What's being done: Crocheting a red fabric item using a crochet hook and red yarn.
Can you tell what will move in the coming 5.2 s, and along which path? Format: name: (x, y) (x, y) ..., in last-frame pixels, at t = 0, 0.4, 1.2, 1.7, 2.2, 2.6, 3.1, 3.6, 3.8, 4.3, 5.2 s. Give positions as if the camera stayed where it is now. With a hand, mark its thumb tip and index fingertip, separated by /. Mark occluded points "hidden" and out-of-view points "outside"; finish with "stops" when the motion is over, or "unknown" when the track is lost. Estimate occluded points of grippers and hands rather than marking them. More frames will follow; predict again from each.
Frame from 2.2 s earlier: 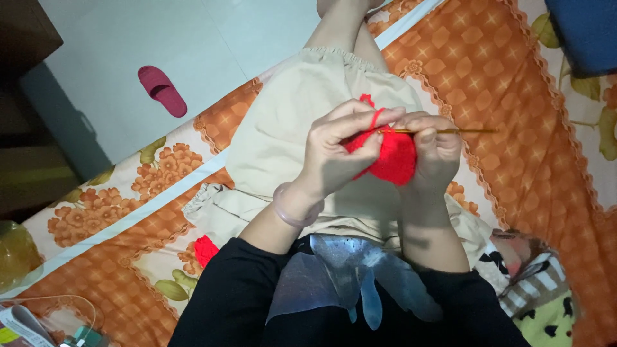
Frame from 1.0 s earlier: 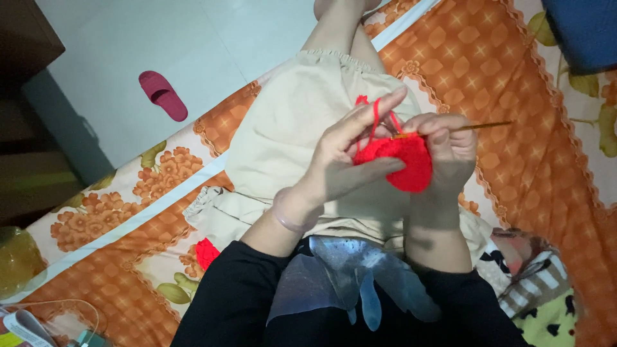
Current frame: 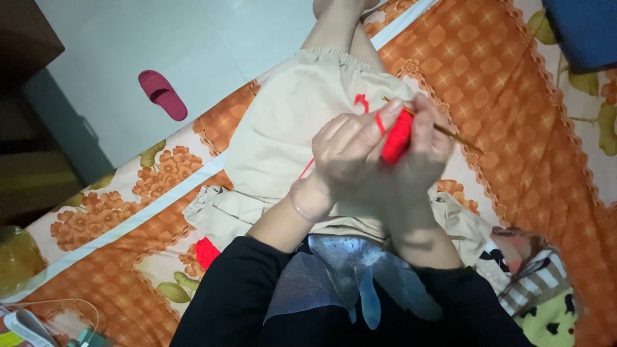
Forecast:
red crochet piece: (395, 137) (378, 143) (360, 155) (364, 159) (376, 150) (386, 174) (377, 151) (379, 152) (379, 152) (382, 152) (380, 162)
gold crochet hook: (434, 125) (427, 127) (451, 144) (446, 127) (430, 141) (460, 133) (440, 119) (457, 112) (465, 116) (469, 127) (444, 140)
left hand: (388, 120)/(400, 105) (378, 125)/(367, 86) (366, 143)/(372, 96) (373, 151)/(386, 111) (382, 130)/(379, 92) (339, 171)/(388, 128) (375, 132)/(375, 92) (377, 132)/(374, 95) (374, 132)/(372, 95) (380, 134)/(377, 89) (380, 145)/(377, 97)
right hand: (421, 123)/(414, 108) (419, 123)/(410, 109) (429, 140)/(408, 136) (435, 131)/(413, 136) (406, 135)/(391, 133) (445, 135)/(433, 140) (427, 114)/(410, 120) (433, 113)/(417, 121) (429, 117)/(414, 125) (440, 126)/(421, 128) (428, 133)/(413, 135)

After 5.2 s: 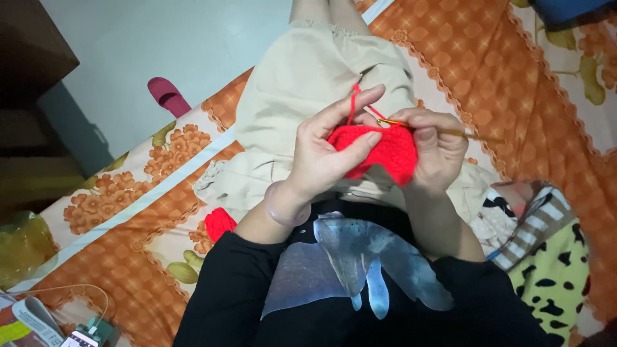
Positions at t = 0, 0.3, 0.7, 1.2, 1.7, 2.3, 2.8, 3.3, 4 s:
gold crochet hook: (440, 130) (448, 121) (455, 118) (465, 145) (439, 158) (433, 156) (426, 114) (452, 117) (445, 157)
left hand: (379, 136)/(375, 90) (379, 133)/(378, 91) (370, 136)/(371, 97) (368, 136)/(368, 101) (366, 132)/(366, 97) (369, 129)/(367, 94) (371, 136)/(366, 95) (371, 137)/(367, 102) (373, 129)/(375, 97)
right hand: (424, 124)/(410, 127) (431, 116)/(418, 120) (426, 121)/(412, 127) (406, 132)/(397, 139) (392, 139)/(384, 146) (399, 141)/(383, 141) (418, 115)/(407, 117) (425, 121)/(415, 124) (397, 136)/(390, 134)

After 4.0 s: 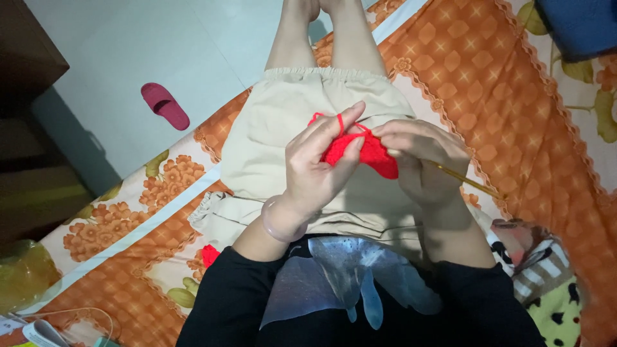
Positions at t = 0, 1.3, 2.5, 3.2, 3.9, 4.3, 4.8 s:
red crochet piece: (365, 152) (360, 159) (377, 156) (360, 147) (369, 160) (374, 151) (374, 147)
gold crochet hook: (436, 165) (433, 166) (424, 134) (420, 139) (427, 134) (417, 143) (402, 124)
left hand: (361, 136)/(360, 105) (364, 142)/(355, 109) (380, 146)/(377, 118) (369, 138)/(372, 116) (362, 150)/(353, 100) (371, 134)/(357, 103) (374, 130)/(352, 106)
right hand: (385, 145)/(378, 141) (406, 151)/(396, 152) (414, 133)/(397, 131) (392, 138)/(385, 135) (401, 137)/(393, 137) (397, 137)/(395, 131) (399, 125)/(387, 111)

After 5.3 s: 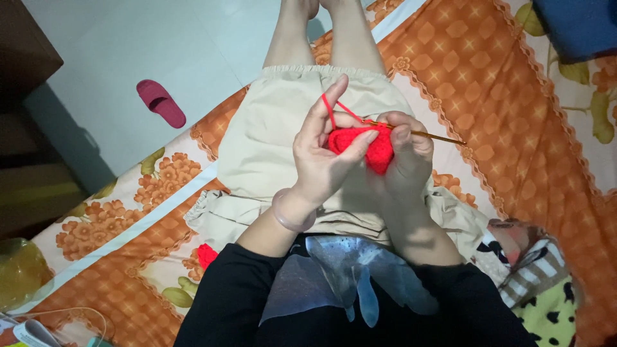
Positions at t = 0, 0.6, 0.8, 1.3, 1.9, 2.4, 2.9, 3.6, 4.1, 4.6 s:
red crochet piece: (368, 147) (373, 154) (372, 157) (362, 178) (363, 173) (346, 186) (368, 153) (376, 155) stops
gold crochet hook: (416, 133) (433, 135) (439, 137) (448, 145) (447, 165) (446, 141) (415, 137) (443, 115) (440, 129) (441, 119)
left hand: (374, 132)/(338, 80) (373, 141)/(349, 87) (371, 145)/(350, 89) (360, 160)/(368, 104) (361, 158)/(367, 99) (348, 165)/(379, 120) (369, 138)/(364, 97) (367, 141)/(359, 92) (372, 143)/(360, 84) (370, 147)/(359, 84)
right hand: (404, 129)/(393, 118) (406, 136)/(397, 131) (413, 136)/(401, 132) (410, 145)/(395, 151) (395, 143)/(385, 162) (399, 145)/(387, 155) (393, 138)/(382, 136) (421, 115)/(409, 123) (415, 130)/(401, 130) (419, 121)/(407, 125)

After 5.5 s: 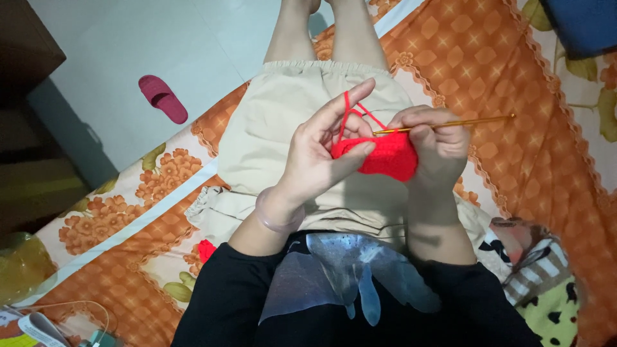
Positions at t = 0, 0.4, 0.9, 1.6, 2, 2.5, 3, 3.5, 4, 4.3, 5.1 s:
red crochet piece: (382, 156) (382, 157) (382, 156) (366, 142) (375, 151) (361, 159) (363, 158) (365, 156) (369, 147) (362, 151) (355, 179)
gold crochet hook: (443, 124) (456, 115) (464, 118) (423, 164) (422, 169) (436, 173) (423, 132) (421, 137) (401, 125) (411, 140) (441, 157)
left hand: (376, 148)/(367, 87) (375, 147)/(366, 88) (374, 143)/(367, 86) (364, 124)/(360, 80) (378, 138)/(345, 87) (358, 142)/(349, 97) (355, 142)/(347, 103) (364, 142)/(355, 104) (366, 125)/(357, 107) (363, 140)/(344, 98) (352, 158)/(365, 124)
right hand: (415, 125)/(406, 122) (424, 120)/(416, 123) (422, 123)/(414, 128) (385, 140)/(374, 128) (392, 148)/(390, 135) (397, 154)/(387, 152) (408, 128)/(392, 133) (404, 132)/(391, 129) (394, 122)/(382, 110) (394, 135)/(388, 125) (402, 155)/(389, 153)

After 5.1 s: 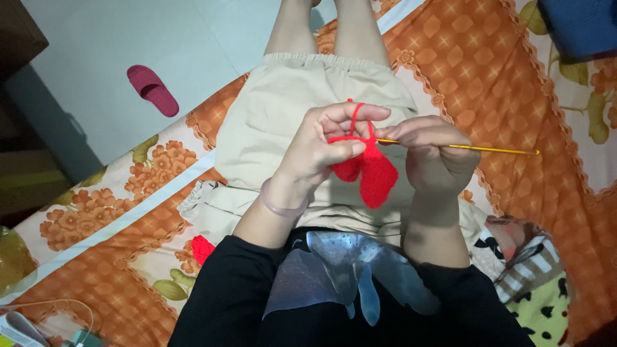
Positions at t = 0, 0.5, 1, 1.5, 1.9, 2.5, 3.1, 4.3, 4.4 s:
red crochet piece: (367, 169) (375, 142) (384, 149) (384, 151) (385, 152) (380, 147) (375, 136) (374, 148) (377, 149)
gold crochet hook: (457, 147) (432, 131) (444, 119) (452, 114) (464, 114) (462, 149) (425, 169) (441, 135) (437, 126)
left hand: (366, 147)/(379, 113) (381, 128)/(385, 99) (374, 140)/(381, 109) (374, 132)/(375, 100) (372, 133)/(373, 101) (372, 127)/(381, 98) (377, 128)/(366, 93) (367, 127)/(372, 112) (375, 131)/(379, 113)
right hand: (418, 144)/(402, 142) (408, 129)/(396, 127) (427, 115)/(413, 119) (426, 111)/(414, 118) (426, 115)/(415, 125) (409, 128)/(397, 129) (393, 145)/(393, 132) (421, 133)/(407, 136) (419, 126)/(406, 128)

